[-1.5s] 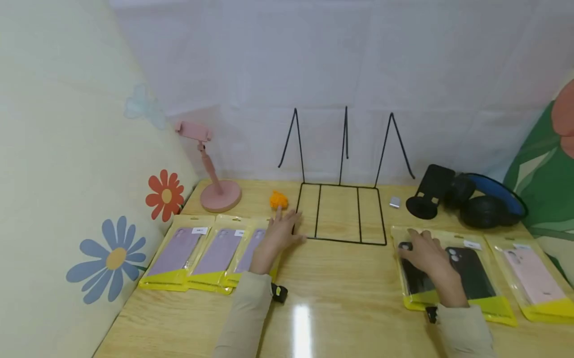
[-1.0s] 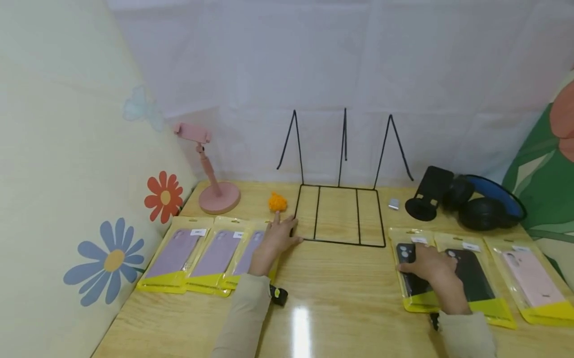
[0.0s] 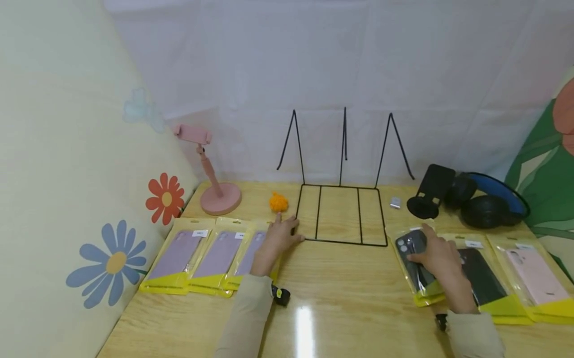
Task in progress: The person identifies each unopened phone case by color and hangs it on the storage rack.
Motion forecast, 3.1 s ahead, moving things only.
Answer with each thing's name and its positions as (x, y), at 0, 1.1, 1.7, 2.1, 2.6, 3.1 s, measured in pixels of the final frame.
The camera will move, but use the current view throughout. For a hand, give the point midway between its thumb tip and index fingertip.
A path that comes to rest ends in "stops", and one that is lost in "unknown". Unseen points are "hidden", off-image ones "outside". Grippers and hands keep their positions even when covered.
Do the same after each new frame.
black phone case in yellow package: (419, 264) (360, 235) (350, 202) (348, 204) (343, 175) (344, 153)
right hand: (396, 238) (346, 230) (336, 197) (335, 196) (330, 167) (331, 147)

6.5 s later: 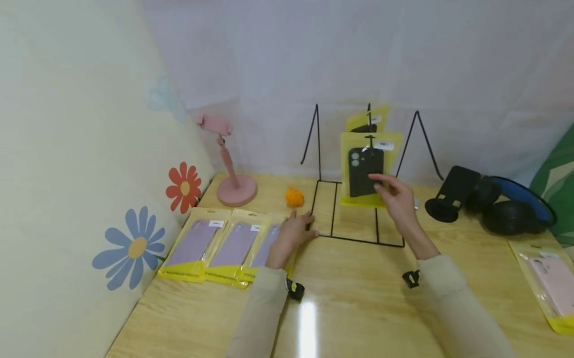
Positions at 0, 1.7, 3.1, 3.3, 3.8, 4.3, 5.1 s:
pink phone case in yellow package: (554, 284) (533, 279) (438, 224) (431, 213) (428, 193) (417, 164) (413, 161)
right hand: (353, 180) (519, 257) (428, 224) (421, 212) (415, 192) (403, 166) (380, 232)

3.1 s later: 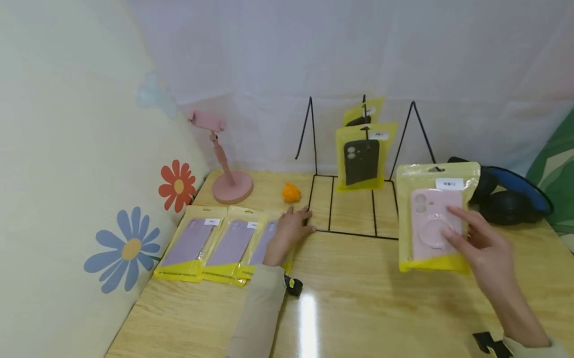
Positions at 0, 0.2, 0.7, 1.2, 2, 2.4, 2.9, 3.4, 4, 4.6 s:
pink phone case in yellow package: (437, 219) (429, 207) (426, 186) (414, 157) (410, 154) stops
left hand: (295, 218) (295, 218) (295, 218) (295, 219) (296, 218) (295, 219) (296, 218) (295, 219) (242, 221) (179, 237)
right hand: (426, 218) (419, 206) (412, 185) (400, 159) (377, 227) (363, 232) (370, 232) stops

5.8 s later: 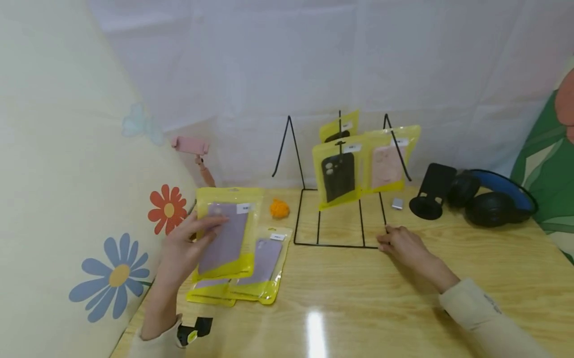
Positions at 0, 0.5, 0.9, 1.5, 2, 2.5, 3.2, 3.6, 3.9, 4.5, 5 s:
purple phone case in yellow package: (226, 235) (273, 233) (278, 220) (280, 219) (292, 192) (299, 165) (294, 163) stops
purple phone case in yellow package: (212, 284) (212, 284) (212, 284) (212, 284) (212, 284) (212, 284) (212, 284) (227, 264) (223, 266) (217, 254) (252, 246)
left hand: (204, 225) (248, 228) (253, 208) (254, 205) (263, 182) (269, 162) (231, 236) (217, 248) (213, 250) (201, 235) (229, 236)

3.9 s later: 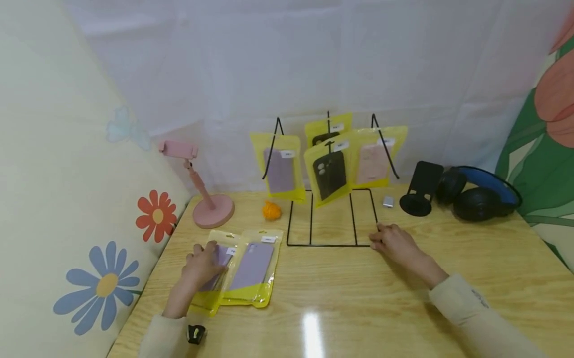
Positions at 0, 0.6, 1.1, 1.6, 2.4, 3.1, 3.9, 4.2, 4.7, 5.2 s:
purple phone case in yellow package: (213, 271) (205, 259) (231, 251) (261, 232) (278, 215) (269, 215) (265, 215) (265, 214) (261, 218) (263, 212)
left hand: (204, 254) (192, 240) (220, 240) (245, 221) (252, 210) (247, 206) (242, 201) stops

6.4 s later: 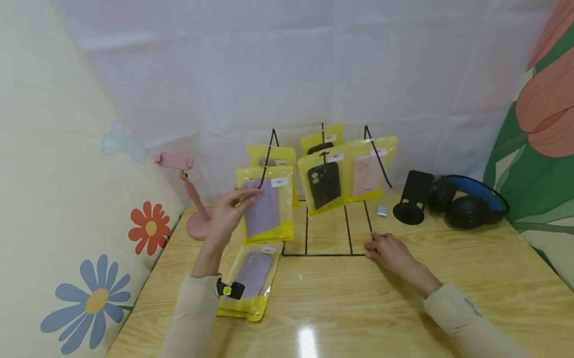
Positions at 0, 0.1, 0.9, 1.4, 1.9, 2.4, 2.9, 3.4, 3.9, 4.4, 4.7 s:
purple phone case in yellow package: (265, 206) (264, 206) (272, 189) stops
left hand: (241, 194) (241, 193) (245, 182) (236, 201) (230, 259) (240, 267) (236, 267) (233, 267) (234, 266) (240, 267) (238, 268)

